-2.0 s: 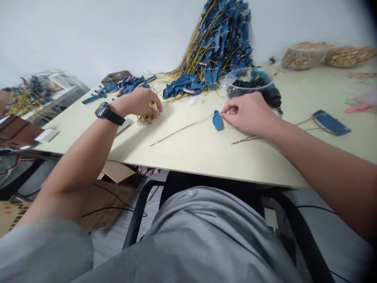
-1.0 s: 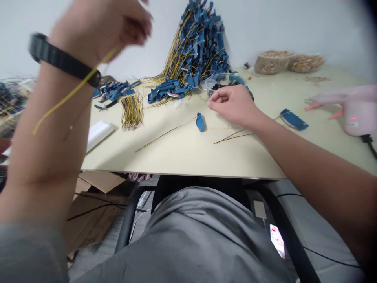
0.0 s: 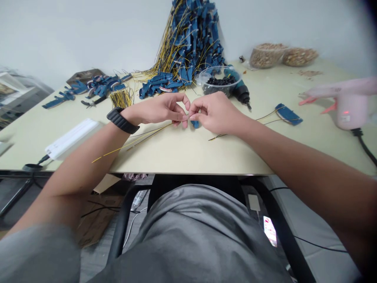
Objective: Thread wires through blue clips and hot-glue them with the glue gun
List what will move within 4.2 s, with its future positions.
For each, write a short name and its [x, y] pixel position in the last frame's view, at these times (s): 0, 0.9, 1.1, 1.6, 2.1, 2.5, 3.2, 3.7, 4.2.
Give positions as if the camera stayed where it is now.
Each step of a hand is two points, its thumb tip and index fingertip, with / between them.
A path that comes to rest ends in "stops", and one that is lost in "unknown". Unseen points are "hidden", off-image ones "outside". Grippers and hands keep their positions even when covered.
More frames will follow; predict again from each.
left hand: [190, 125]/[188, 114] [185, 125]/[183, 127] [186, 125]/[184, 126] [188, 124]/[185, 126] [201, 131]/[196, 110] [198, 128]/[194, 121] [199, 122]/[192, 124] stops
right hand: [184, 118]/[190, 121] [195, 117]/[191, 123] [193, 119]/[192, 123] [194, 119]/[191, 123] [200, 120]/[200, 123] [196, 122]/[201, 123] [197, 123]/[199, 124] [198, 125]/[198, 127] [198, 125]/[200, 129]

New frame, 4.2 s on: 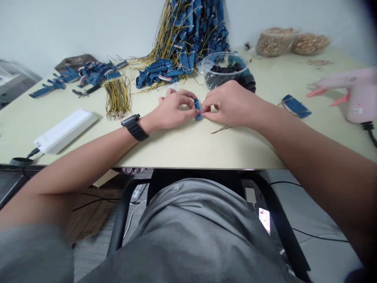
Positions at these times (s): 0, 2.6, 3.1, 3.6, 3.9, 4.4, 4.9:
right hand: [199, 117]/[201, 122] [201, 116]/[200, 121] [207, 113]/[202, 119] [201, 116]/[200, 122] [201, 117]/[201, 123] [198, 118]/[202, 120] [198, 115]/[202, 118]

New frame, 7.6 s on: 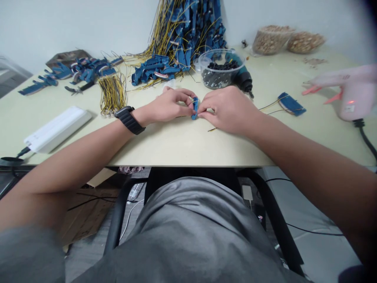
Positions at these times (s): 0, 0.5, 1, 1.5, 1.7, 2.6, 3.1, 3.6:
yellow and black wire pair: hidden hidden hidden hidden [148, 121] hidden hidden [171, 132]
left hand: [194, 114]/[190, 116] [196, 116]/[190, 115] [195, 116]/[192, 115] [195, 115]/[191, 114] [194, 115]/[193, 115] [194, 117]/[192, 115] [198, 118]/[192, 115] [180, 93]/[178, 91]
right hand: [198, 113]/[193, 122] [200, 112]/[193, 118] [196, 113]/[194, 119] [197, 113]/[194, 118] [197, 113]/[194, 118] [200, 112]/[194, 115] [201, 104]/[205, 108] [199, 108]/[201, 109]

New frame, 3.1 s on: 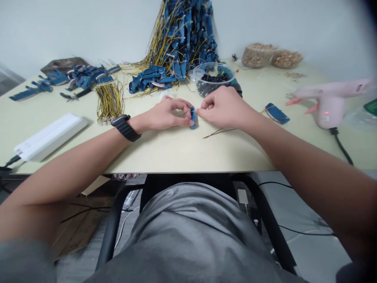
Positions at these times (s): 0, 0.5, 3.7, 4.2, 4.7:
blue plastic clip: [193, 118] [193, 117] [167, 115] hidden hidden
yellow and black wire pair: hidden [167, 138] [187, 157] hidden hidden
pink hot glue gun: [329, 96] [329, 96] hidden [220, 87] [215, 92]
left hand: [194, 126]/[187, 123] [176, 103]/[174, 100] [153, 110]/[167, 98] unknown

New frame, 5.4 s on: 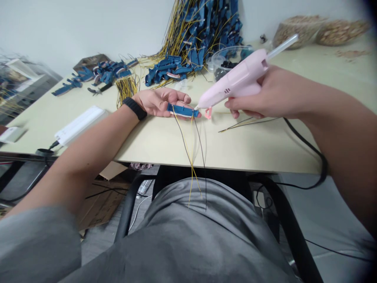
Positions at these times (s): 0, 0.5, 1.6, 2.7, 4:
pink hot glue gun: [237, 80] [236, 81] [235, 81] [235, 80] [227, 65]
left hand: [170, 106]/[181, 103] [168, 108]/[179, 103] [169, 111]/[185, 105] [171, 113]/[186, 111] unknown
right hand: [226, 109]/[233, 111] [230, 108]/[233, 113] [229, 109]/[235, 112] [225, 109]/[229, 111] [218, 100]/[233, 100]

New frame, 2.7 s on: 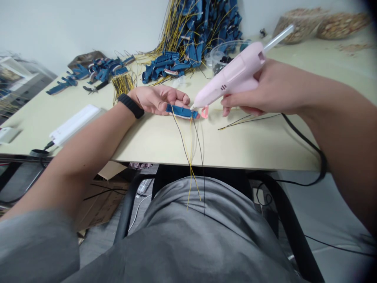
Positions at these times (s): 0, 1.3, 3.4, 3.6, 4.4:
pink hot glue gun: [233, 76] [225, 60] [208, 65] [212, 64] [212, 66]
right hand: [224, 106]/[227, 109] [216, 97]/[232, 97] [202, 100]/[210, 100] [213, 96]/[215, 101] [212, 96]/[217, 101]

